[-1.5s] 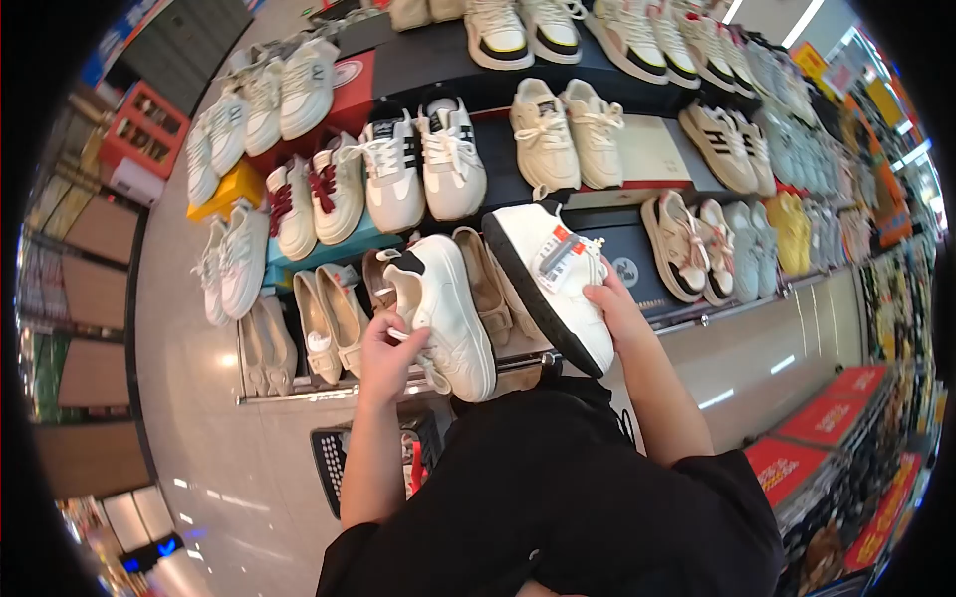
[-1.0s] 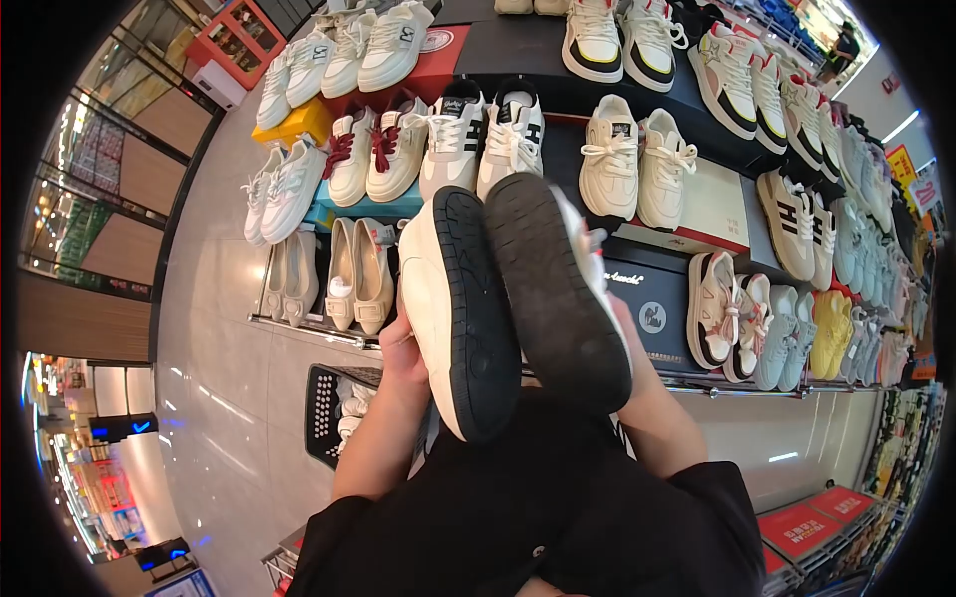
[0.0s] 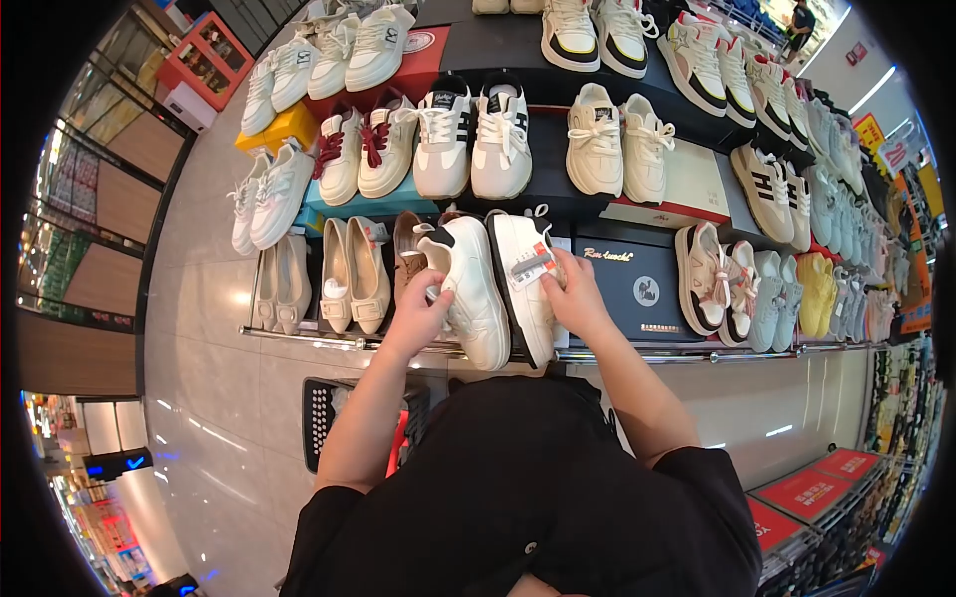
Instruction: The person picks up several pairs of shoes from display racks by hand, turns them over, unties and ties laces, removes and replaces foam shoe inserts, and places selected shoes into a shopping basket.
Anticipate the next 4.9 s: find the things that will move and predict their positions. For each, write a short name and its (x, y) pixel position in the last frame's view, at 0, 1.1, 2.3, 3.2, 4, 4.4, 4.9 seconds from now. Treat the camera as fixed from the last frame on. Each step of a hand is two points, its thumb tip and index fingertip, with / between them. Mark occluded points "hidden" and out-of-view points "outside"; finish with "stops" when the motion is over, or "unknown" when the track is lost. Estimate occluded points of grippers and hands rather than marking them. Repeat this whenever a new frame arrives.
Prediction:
white sneaker with black sole: (471, 291) (405, 311) (471, 271) (466, 266) (460, 270) (454, 270) (469, 291)
white sneaker with black sole and tag: (523, 287) (558, 277) (516, 259) (521, 263) (509, 282) (546, 263) (546, 263)
left hand: (453, 298)/(453, 287) (410, 285)/(419, 259) (463, 306)/(466, 297) (462, 296)/(461, 284) (442, 326)/(407, 273) (415, 328)/(394, 261) (422, 346)/(418, 271)
right hand: (543, 278)/(551, 255) (587, 247)/(538, 253) (533, 293)/(530, 271) (518, 317)/(512, 300) (532, 275)/(544, 269) (516, 279)/(512, 269) (481, 327)/(484, 299)

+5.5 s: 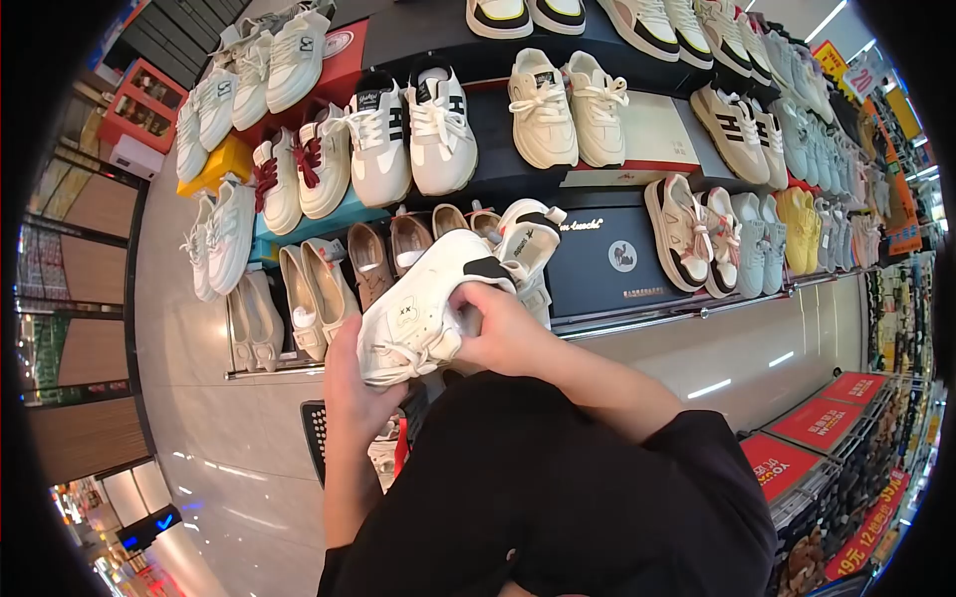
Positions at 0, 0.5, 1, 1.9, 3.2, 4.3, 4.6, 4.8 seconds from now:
white sneaker with black sole: (426, 306) (356, 291) (436, 257) (433, 267) stops
white sneaker with black sole and tag: (523, 251) (523, 251) (523, 251) (500, 274) (510, 276) (549, 260) (524, 293) (491, 305)
white foam shoe insert: hidden (564, 225) (590, 256) stops
white foam shoe insert: hidden hidden hidden hidden (619, 225) (602, 212) stops
left hand: (399, 380)/(355, 316) (358, 343)/(319, 311) (423, 311)/(390, 270) (480, 335)/(461, 287) (498, 345)/(470, 301) (509, 308)/(501, 307) (498, 317)/(494, 301) (478, 332)/(467, 309)
right hand: (440, 342)/(445, 308) (601, 236)/(613, 217) (614, 251)/(630, 239) (504, 291)/(503, 272) (646, 240)/(643, 231) (507, 289)/(497, 286) (650, 284)/(646, 270) (644, 374)/(632, 351)

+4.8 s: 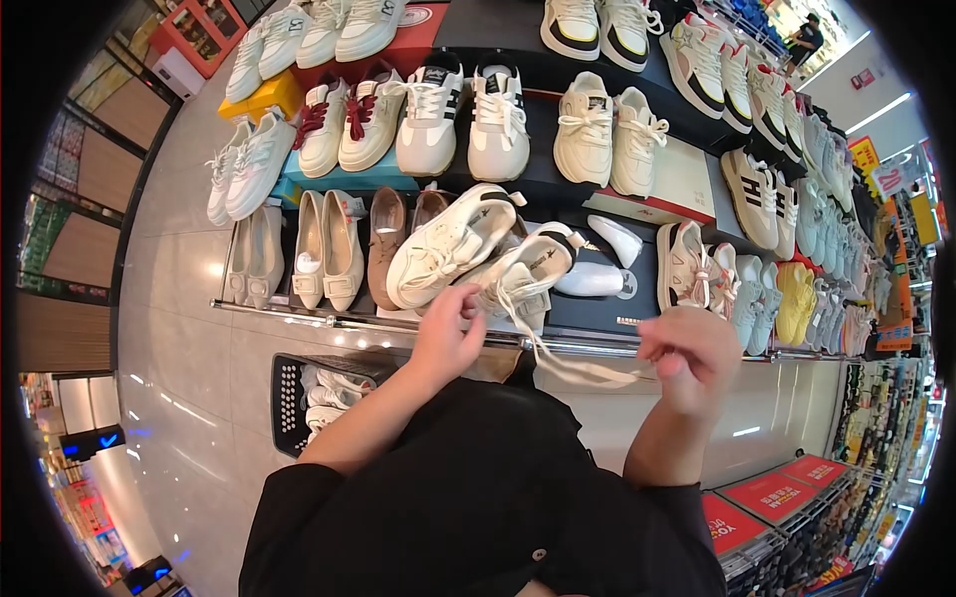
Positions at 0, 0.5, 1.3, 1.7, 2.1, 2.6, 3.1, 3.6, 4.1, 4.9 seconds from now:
white sneaker with black sole and tag: (518, 273) (506, 288) stops
left hand: (480, 314)/(476, 289) (450, 281)/(440, 268) (452, 274)/(447, 264) (450, 277)/(449, 265) (467, 281)/(458, 266) (474, 248)/(467, 250) (482, 247)/(481, 232) (464, 259)/(461, 237) (470, 271)/(471, 260) (219, 238)/(226, 224)
right hand: (642, 364)/(636, 341) (472, 294)/(461, 256) (523, 248)/(523, 242) (458, 284)/(459, 268) (496, 260)/(506, 260) (534, 194)/(540, 198) (511, 225)/(518, 233) (485, 244)/(480, 243) (632, 153)/(589, 167) (663, 211)/(658, 209)

